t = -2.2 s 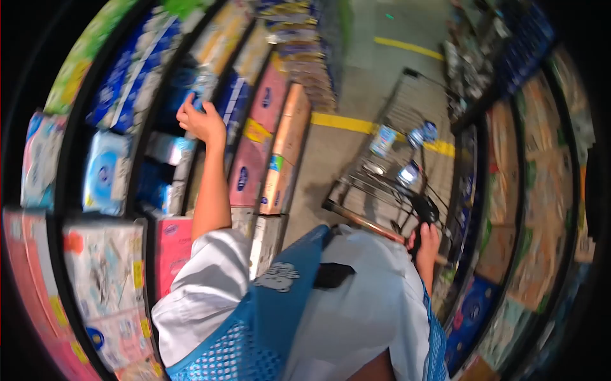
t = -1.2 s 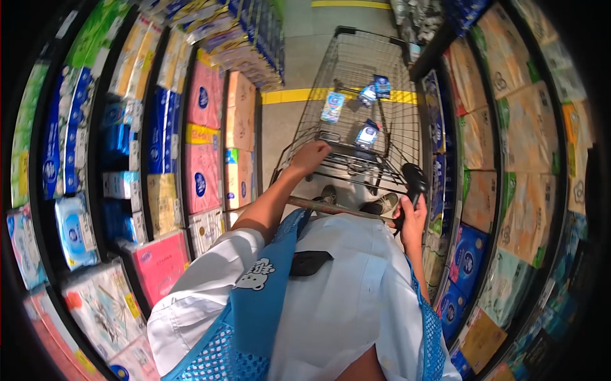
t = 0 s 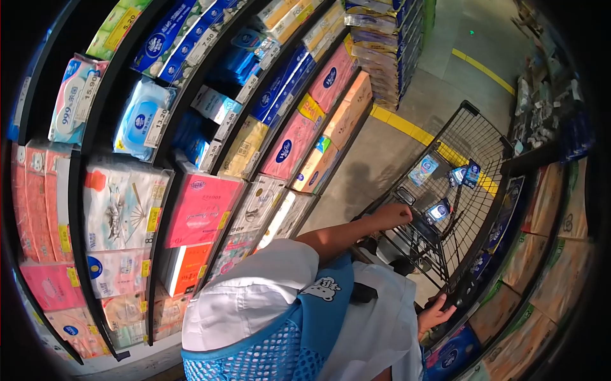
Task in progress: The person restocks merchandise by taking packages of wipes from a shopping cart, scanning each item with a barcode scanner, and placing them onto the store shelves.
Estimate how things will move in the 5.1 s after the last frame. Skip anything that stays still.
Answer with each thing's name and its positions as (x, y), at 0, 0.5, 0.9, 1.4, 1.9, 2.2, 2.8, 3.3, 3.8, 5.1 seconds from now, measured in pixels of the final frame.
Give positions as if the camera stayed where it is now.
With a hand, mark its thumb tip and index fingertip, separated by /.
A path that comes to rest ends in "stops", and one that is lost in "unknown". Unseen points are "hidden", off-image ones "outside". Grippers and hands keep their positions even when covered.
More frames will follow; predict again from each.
black barcode scanner: (458, 291) (453, 295) (452, 298) (446, 306) (451, 304) (456, 296) (459, 283) (425, 287) (414, 303) (420, 290)
light blue wipes pack: (423, 170) (423, 170) (423, 170) (441, 168) (444, 174) (461, 179) (465, 222) (413, 267) (395, 272) (404, 271)
left hand: (410, 220)/(408, 218) (414, 197)/(412, 196) (404, 193)/(403, 187) (423, 184)/(426, 173) (430, 191)/(424, 172) (452, 186)/(449, 185) (432, 194)/(454, 191) (399, 214)/(430, 222) (387, 223)/(417, 229) (416, 251)/(395, 222)
right hand: (445, 295)/(448, 293) (441, 301)/(448, 302) (436, 300)/(443, 298) (431, 303)/(439, 304) (436, 302)/(443, 302) (441, 297)/(446, 297) (446, 295)/(450, 286) (424, 308)/(422, 291) (412, 320)/(414, 304) (416, 307)/(418, 296)

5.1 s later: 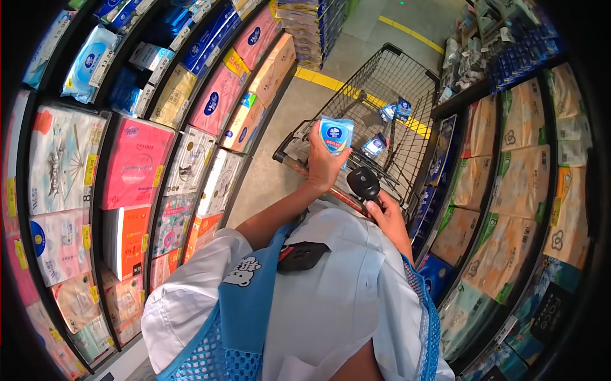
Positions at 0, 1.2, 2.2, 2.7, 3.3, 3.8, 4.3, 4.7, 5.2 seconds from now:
light blue wipes pack: (335, 136) (332, 134) (320, 139) (325, 141) (324, 140) (324, 140) (331, 134) (333, 135) (315, 138)
left hand: (350, 151)/(321, 123) (325, 141)/(319, 121) (313, 126)/(332, 130) (314, 123)/(339, 127) (314, 123)/(339, 125) (316, 123)/(338, 126) (329, 133)/(335, 123) (322, 128)/(332, 123) (312, 126)/(334, 122)

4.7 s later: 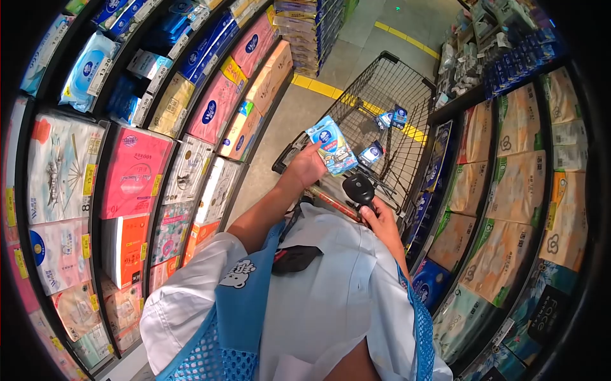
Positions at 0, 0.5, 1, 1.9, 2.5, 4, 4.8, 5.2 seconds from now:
black barcode scanner: (360, 190) (362, 188) (348, 191) (368, 187) (391, 186) (388, 175) stops
light blue wipes pack: (331, 146) (314, 150) (314, 153) (312, 130) (170, 35) (179, 28) (174, 25) (174, 23)
left hand: (320, 139)/(330, 134) (311, 138)/(332, 133) (317, 140)/(343, 140) (298, 125)/(312, 119) (156, 35)/(157, 37) (168, 28)/(165, 32) (174, 30)/(171, 37) (175, 29)/(172, 37)
right hand: (362, 209)/(360, 199) (365, 206)/(359, 196) (355, 211)/(350, 200) (372, 202)/(364, 195) (393, 198)/(385, 191) (390, 185)/(383, 181) stops

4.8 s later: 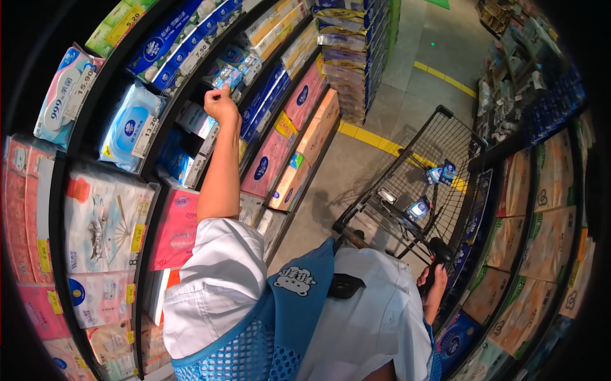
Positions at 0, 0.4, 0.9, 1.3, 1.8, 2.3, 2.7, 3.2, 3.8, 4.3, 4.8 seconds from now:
black barcode scanner: (440, 253) (441, 253) (440, 253) (440, 253) (442, 254) (443, 254) (455, 263) (452, 268) (443, 274) stops
light blue wipes pack: (225, 78) (225, 77) (220, 78) (235, 62) (246, 59) hidden hidden hidden hidden hidden hidden
dark blue wipes packs: (418, 209) (418, 209) (418, 209) (418, 209) (418, 209) (418, 209) (418, 209) (418, 209) (418, 208) (447, 178) (443, 176)
wire shopping cart: (421, 185) (421, 185) (421, 185) (421, 185) (421, 185) (421, 185) (421, 192) (409, 187) (425, 188) stops
left hand: (226, 84)/(223, 92) (227, 83)/(224, 93) (222, 86)/(221, 96) (236, 67)/(233, 75) (245, 65)/(235, 64) (341, 132)/(344, 130) (414, 217)/(417, 211) (405, 210)/(402, 205) (416, 218)/(412, 205) (446, 186)/(444, 181) (445, 178)/(439, 173)

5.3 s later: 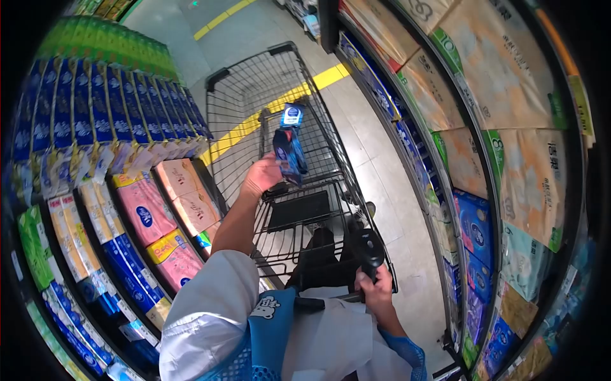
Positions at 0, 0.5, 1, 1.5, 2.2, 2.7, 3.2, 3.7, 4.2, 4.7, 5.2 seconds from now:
black barcode scanner: (368, 251) (357, 252) (339, 267) (305, 303) (302, 328) (294, 343) (300, 346) (296, 354) (298, 348) (301, 345) (301, 343)
dark blue wipes packs: (290, 156) (240, 222) (232, 293) (292, 321) (222, 332) (236, 331) (242, 311) (241, 317) (240, 316) stops
left hand: (275, 161)/(286, 149) (211, 209)/(247, 184) (196, 290)/(223, 266) (273, 325)/(297, 309) (200, 342)/(205, 314) (213, 342)/(223, 311) (228, 320)/(233, 294) (227, 327)/(231, 299) (225, 323)/(231, 299) (222, 321)/(228, 298) (219, 318)/(227, 297)
right hand: (358, 274)/(361, 264) (350, 272)/(352, 264) (340, 284)/(334, 270) (314, 319)/(307, 300) (321, 340)/(307, 329) (312, 356)/(300, 339) (317, 357)/(306, 342) (312, 371)/(307, 345) (314, 364)/(304, 340) (314, 361)/(309, 338) (316, 359)/(307, 335)

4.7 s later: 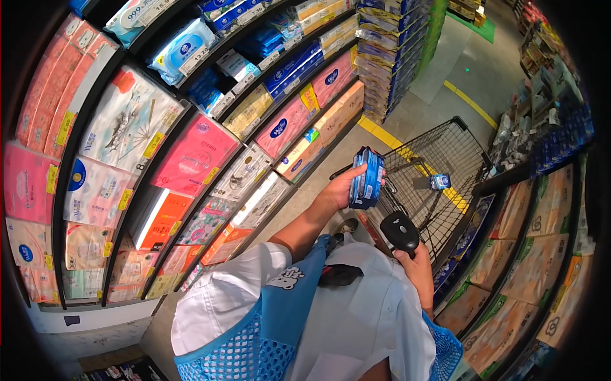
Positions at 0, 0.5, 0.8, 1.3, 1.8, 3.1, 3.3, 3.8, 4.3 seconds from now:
dark blue wipes packs: (367, 178) (363, 177) (360, 178) (360, 178) (378, 195) stops
left hand: (365, 164)/(380, 166) (360, 161)/(377, 166) (357, 162)/(373, 165) (354, 162)/(370, 165) (373, 175)/(391, 184) (379, 179)/(394, 186) stops

